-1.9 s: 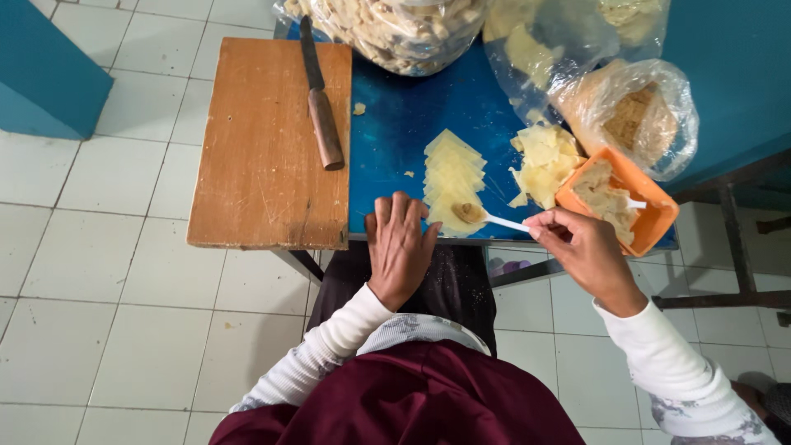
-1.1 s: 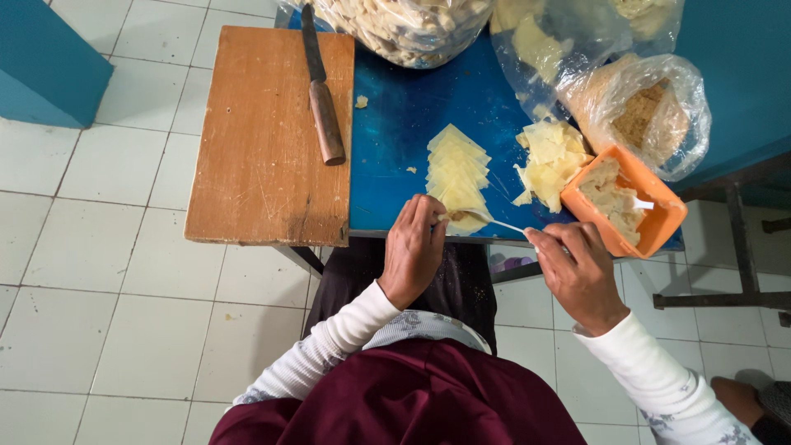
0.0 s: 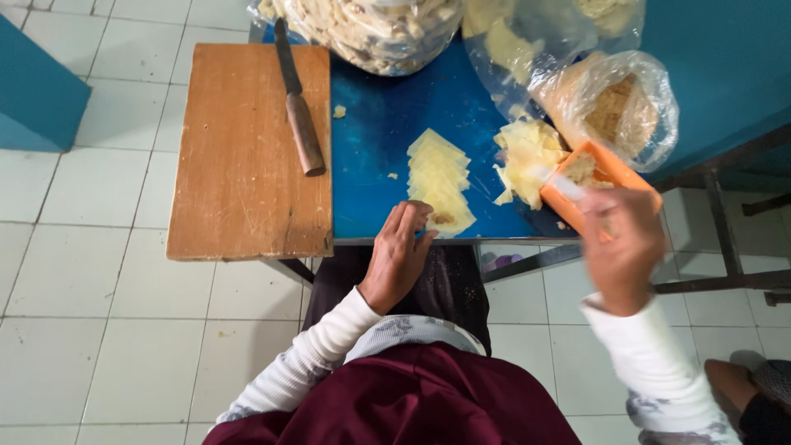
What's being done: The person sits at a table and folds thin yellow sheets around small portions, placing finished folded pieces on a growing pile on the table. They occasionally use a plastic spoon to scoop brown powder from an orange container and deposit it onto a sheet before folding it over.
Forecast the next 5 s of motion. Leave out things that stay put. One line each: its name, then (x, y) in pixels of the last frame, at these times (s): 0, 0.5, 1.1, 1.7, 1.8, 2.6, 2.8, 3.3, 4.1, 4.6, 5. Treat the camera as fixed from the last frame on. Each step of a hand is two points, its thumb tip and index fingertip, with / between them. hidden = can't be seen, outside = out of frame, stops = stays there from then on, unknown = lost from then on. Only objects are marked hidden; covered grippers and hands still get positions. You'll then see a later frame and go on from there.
white plastic spoon: (560, 183) (615, 134) (615, 134) (615, 134) (615, 134) (615, 134) (615, 134) (615, 134) (615, 134) (615, 134) (607, 131)
thin yellow wrapper sheet: (447, 219) (448, 219) (449, 215) (447, 222) (445, 224) (442, 217) (441, 218) (447, 209) (438, 182) (457, 144) hidden
left hand: (433, 237)/(431, 211) (435, 244)/(435, 214) (429, 227)/(429, 224) (435, 232)/(432, 223) (438, 241)/(433, 219) (430, 216)/(434, 211) (440, 222)/(436, 214) (441, 218)/(437, 210) (437, 244)/(437, 213) stops
right hand: (590, 202)/(590, 202) (552, 188)/(545, 185) (468, 246)/(472, 236) (454, 234)/(462, 214) (454, 233)/(457, 218) (450, 218)/(449, 210) (447, 218)/(451, 211) (448, 215)/(453, 206) (472, 192)/(445, 163) (463, 138)/(472, 95) unknown

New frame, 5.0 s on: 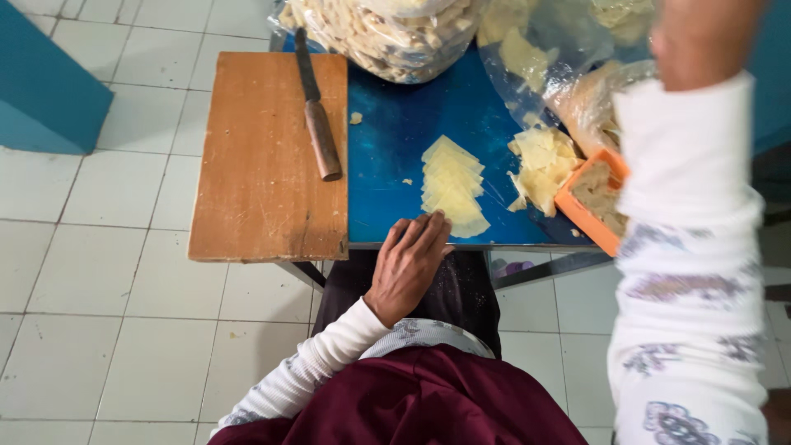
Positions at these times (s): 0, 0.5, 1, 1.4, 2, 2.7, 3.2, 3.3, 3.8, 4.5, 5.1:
white plastic spoon: (622, 140) (616, 137) (620, 145) (643, 140) (490, 215) (563, 197) (634, 150) (643, 143) (507, 202) (518, 212) (649, 165)
left hand: (450, 248)/(447, 218) (445, 248)/(442, 223) (444, 247)/(441, 224) (431, 229)/(421, 216) (434, 222)/(430, 221) (434, 221)/(432, 216) (433, 223)/(432, 214) (433, 224)/(432, 213) (436, 222)/(433, 211) (447, 228)/(443, 209) (446, 229)/(445, 210)

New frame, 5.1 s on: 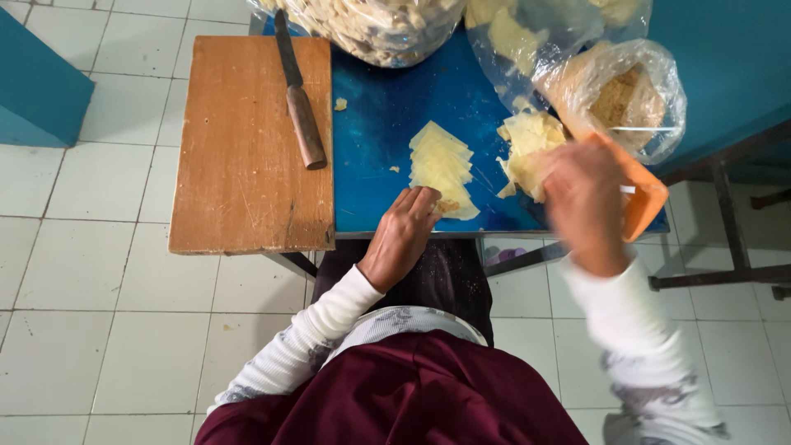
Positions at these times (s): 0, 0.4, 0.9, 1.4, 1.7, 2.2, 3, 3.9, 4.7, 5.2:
thin yellow wrapper sheet: (454, 204) (453, 205) (453, 207) (449, 211) (448, 208) (450, 196) (448, 196) (448, 197) (445, 165) (517, 37)
left hand: (437, 218)/(436, 198) (436, 215)/(437, 196) (441, 220)/(438, 195) (444, 226)/(440, 194) (444, 228)/(441, 194) (435, 200)/(438, 195) (440, 195)/(436, 194) (437, 193)/(434, 190) (443, 231)/(439, 197) (446, 232)/(444, 197)
right hand: (548, 174)/(542, 169) (476, 231)/(479, 210) (477, 209)/(482, 206) (469, 221)/(464, 202) (464, 216)/(462, 202) (460, 193)/(460, 185) (453, 199)/(454, 191) (453, 198)/(452, 192) (481, 164)/(447, 129) (528, 38)/outside

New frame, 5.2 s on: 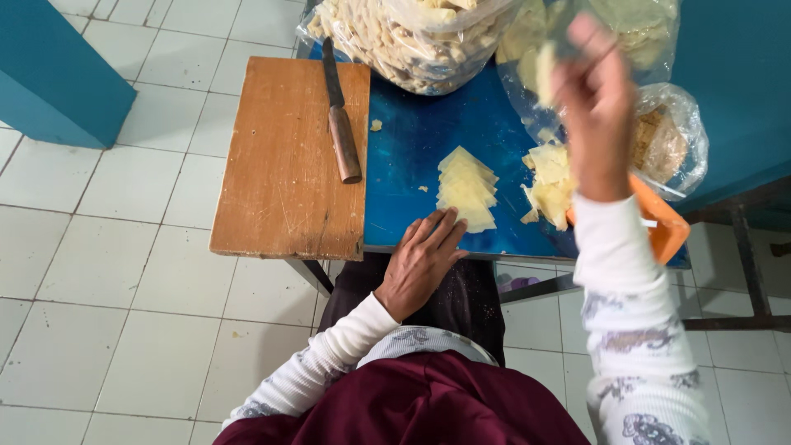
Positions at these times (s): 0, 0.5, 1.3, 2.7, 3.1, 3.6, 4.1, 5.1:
white plastic spoon: (660, 185) (655, 179) (649, 172) (639, 164) (619, 171) (495, 217) (494, 214) (643, 157)
left hand: (464, 254)/(464, 220) (461, 258)/(462, 224) (457, 255)/(459, 224) (454, 254)/(457, 223) (448, 236)/(447, 218) (445, 222)/(436, 213) (437, 225)/(445, 210) (435, 217)/(434, 219)
right hand: (556, 75)/(576, 37) (691, 14)/(689, 20) (667, 183)/(668, 182) (663, 181)/(660, 174) (647, 190)/(641, 181) (525, 224)/(523, 216) (529, 222)/(525, 217) (670, 174)/(661, 162)

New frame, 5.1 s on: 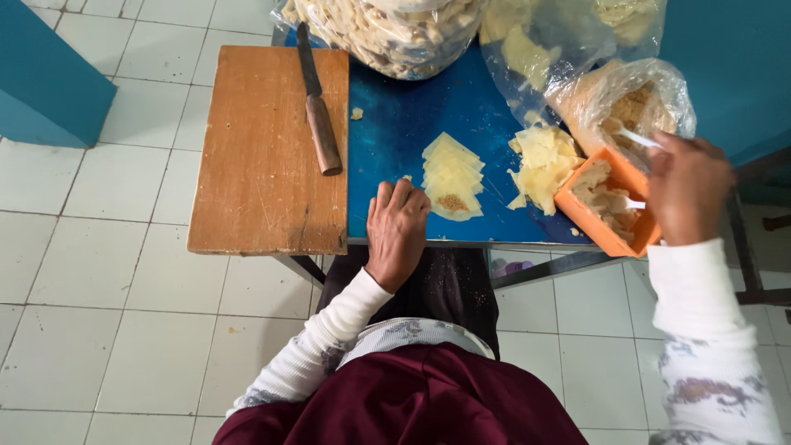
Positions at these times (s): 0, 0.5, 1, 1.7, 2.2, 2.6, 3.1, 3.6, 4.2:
white plastic spoon: (633, 136) (612, 138) stops
left hand: (423, 205)/(423, 208) (426, 212)/(427, 208) (435, 205)/(433, 207) (441, 202)/(438, 203) (451, 225)/(444, 198) (442, 193)/(443, 193) (449, 207)/(446, 197) (446, 200)/(443, 196) (452, 200)/(448, 189)
right hand: (661, 153)/(651, 141) (452, 189)/(431, 189) (490, 180)/(465, 167) (474, 209)/(476, 202) (472, 211)/(468, 204) (467, 190)/(468, 185) (460, 202)/(461, 193) (455, 204)/(461, 192) (458, 192)/(463, 185)

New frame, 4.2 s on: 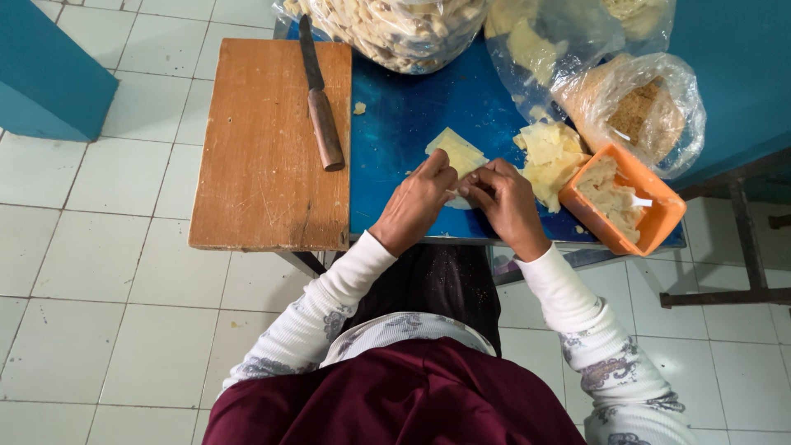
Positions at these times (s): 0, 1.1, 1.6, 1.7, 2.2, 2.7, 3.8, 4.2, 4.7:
white plastic spoon: (619, 132) (619, 132) (619, 132) (619, 132) hidden hidden (639, 151) (648, 148) (654, 137)
thin yellow wrapper sheet: (457, 185) (457, 164) (488, 148) (508, 98) hidden hidden hidden hidden hidden
left hand: (455, 196)/(451, 186) (447, 217)/(451, 195) (450, 222)/(456, 196) (455, 225)/(459, 196) (444, 225)/(442, 195) (436, 196)/(417, 185) (436, 193)/(432, 185) (430, 187)/(433, 177) (434, 190)/(433, 170)
right hand: (461, 189)/(466, 182) (477, 173)/(464, 139) (495, 146)/(498, 107) (525, 100)/(526, 59) outside (615, 140)/(625, 130) (667, 158)/(666, 154) (675, 159)/(673, 156) (687, 157)/(682, 150)

